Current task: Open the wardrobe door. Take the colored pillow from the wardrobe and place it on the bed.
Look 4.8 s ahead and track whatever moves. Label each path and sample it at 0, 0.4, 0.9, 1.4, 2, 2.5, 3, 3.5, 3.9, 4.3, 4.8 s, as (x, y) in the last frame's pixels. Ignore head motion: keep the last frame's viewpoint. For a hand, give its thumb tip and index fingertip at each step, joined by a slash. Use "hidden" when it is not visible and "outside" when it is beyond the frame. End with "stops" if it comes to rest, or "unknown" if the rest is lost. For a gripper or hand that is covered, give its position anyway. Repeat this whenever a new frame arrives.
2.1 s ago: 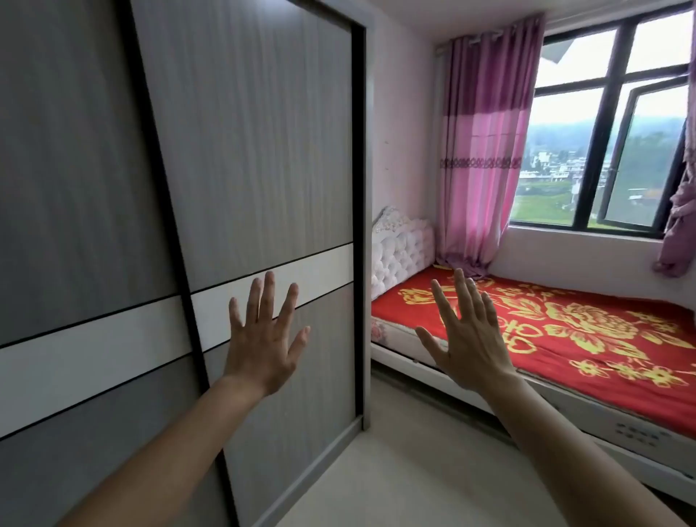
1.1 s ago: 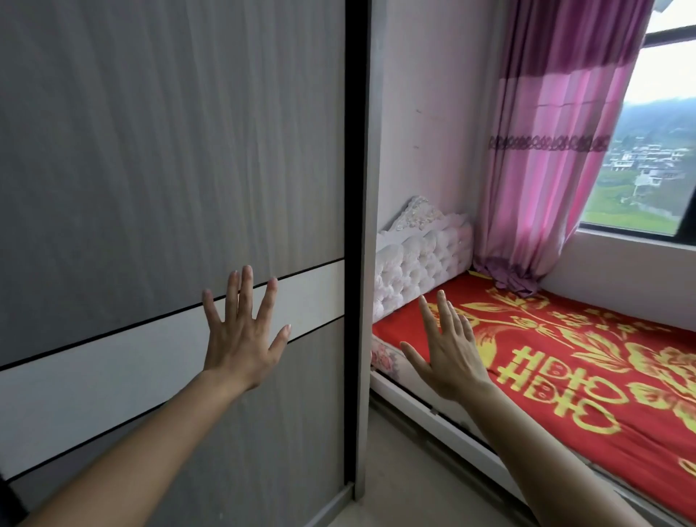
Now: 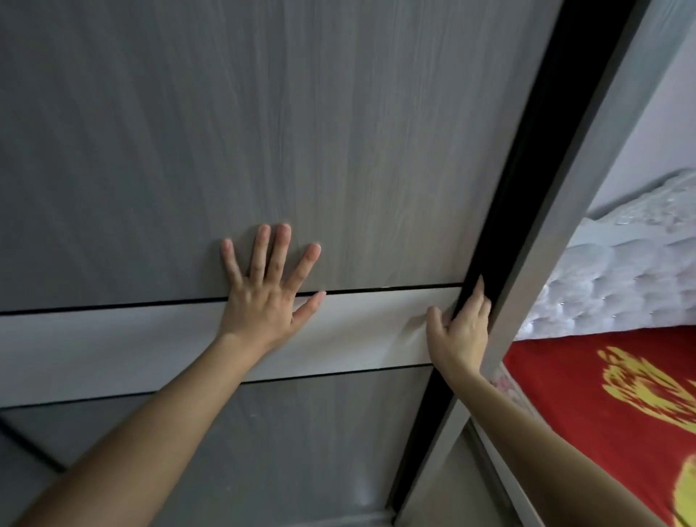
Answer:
gray sliding wardrobe door with white stripe: (228, 341) (200, 343) (105, 347) outside outside (204, 484) stops
left hand: (321, 293)/(310, 242) (286, 304)/(262, 254) (166, 343)/(131, 278) (72, 369)/(42, 299) (12, 396)/(3, 328) outside (233, 338)/(234, 315) (296, 367)/(293, 352) (291, 419)/(288, 401) (303, 481)/(296, 451) (283, 464)/(288, 453)
right hand: (436, 307)/(477, 276) (406, 318)/(445, 280) (322, 314)/(339, 282) (195, 325)/(217, 289) (114, 366)/(116, 315) (126, 356)/(121, 318) (326, 354)/(328, 322) (359, 383)/(359, 366) (340, 427)/(339, 409) (336, 478)/(335, 443) (341, 455)/(333, 443)

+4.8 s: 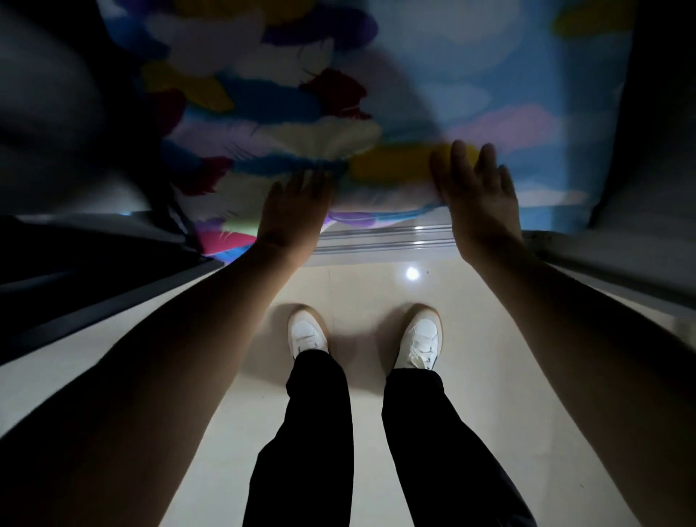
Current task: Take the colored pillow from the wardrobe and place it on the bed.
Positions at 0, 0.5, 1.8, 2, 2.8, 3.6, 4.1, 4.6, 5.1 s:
colorful feather-patterned pillow: (370, 103) (370, 103) (448, 254) (476, 306) outside hidden hidden hidden outside
left hand: (310, 198)/(321, 167) (266, 124)/(260, 87) unknown
right hand: (462, 186)/(441, 150) (448, 159)/(440, 77) unknown

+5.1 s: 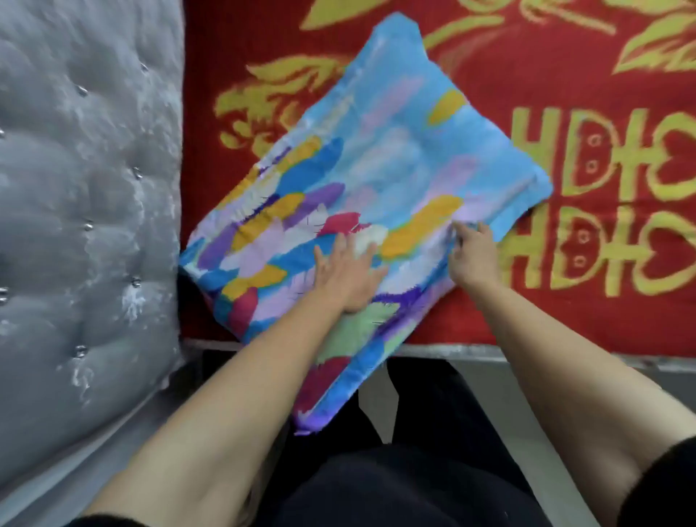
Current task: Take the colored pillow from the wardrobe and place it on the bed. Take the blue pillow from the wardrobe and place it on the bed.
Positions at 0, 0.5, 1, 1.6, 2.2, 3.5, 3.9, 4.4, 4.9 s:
colorful feather-patterned pillow: (359, 212) (367, 214) (342, 155) (273, 15) (282, 56) (285, 80) stops
left hand: (386, 270)/(372, 239) (292, 183)/(283, 166) (238, 126)/(235, 130) outside (243, 151)/(220, 128) unknown
right hand: (458, 242)/(455, 223) (396, 252)/(451, 248) (400, 174)/(443, 154) outside (325, 138)/(356, 116) unknown

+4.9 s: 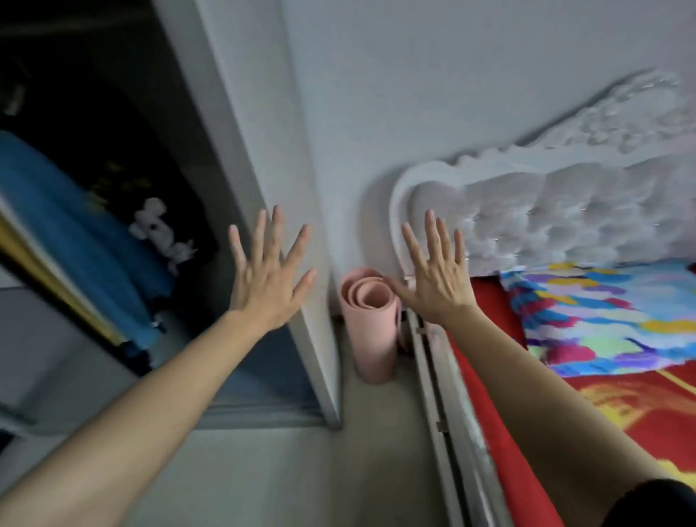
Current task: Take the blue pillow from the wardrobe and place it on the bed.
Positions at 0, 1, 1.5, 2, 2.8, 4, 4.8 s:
plain blue pillow with butterfly embroidery: (252, 375) (252, 375) (252, 375) (252, 375) (252, 375) (224, 361) (196, 431)
left hand: (310, 269)/(301, 223) (113, 327)/(101, 294) (146, 299)/(140, 273) (179, 296)/(181, 277) (242, 385)/(246, 362) (201, 351)/(208, 351) (197, 396)/(212, 399)
right hand: (389, 280)/(409, 225) (195, 319)/(198, 276) (209, 297)/(216, 266) (217, 300)/(228, 275) (269, 385)/(273, 362) (241, 360)/(245, 361) (218, 464)/(228, 459)

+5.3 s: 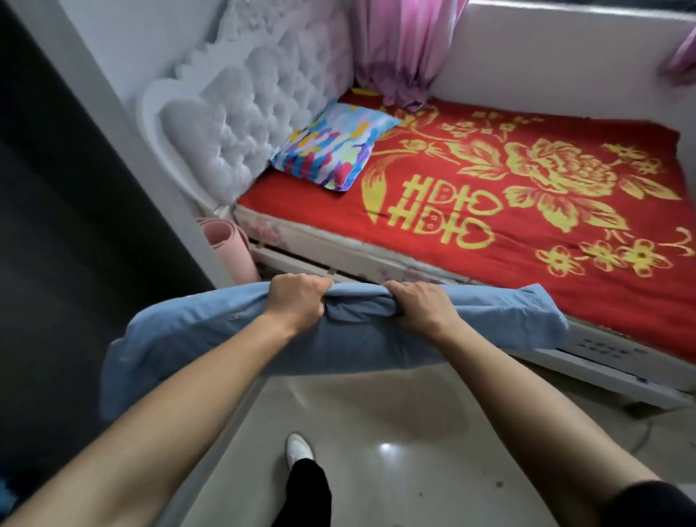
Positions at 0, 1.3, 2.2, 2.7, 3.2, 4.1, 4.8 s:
plain blue pillow with butterfly embroidery: (348, 326) (341, 126) (327, 74) (346, 122) (355, 156) (346, 121) (331, 111)
left hand: (320, 296)/(327, 287) (311, 119)/(319, 108) (305, 83)/(312, 75) (324, 151)/(338, 132) (345, 161)/(347, 158) (331, 106)/(328, 112) (310, 115)/(308, 113)
right hand: (393, 315)/(384, 287) (376, 116)/(364, 109) (354, 77)/(352, 73) (364, 143)/(366, 141) (350, 175)/(371, 185) (358, 135)/(377, 144) (349, 122)/(363, 127)

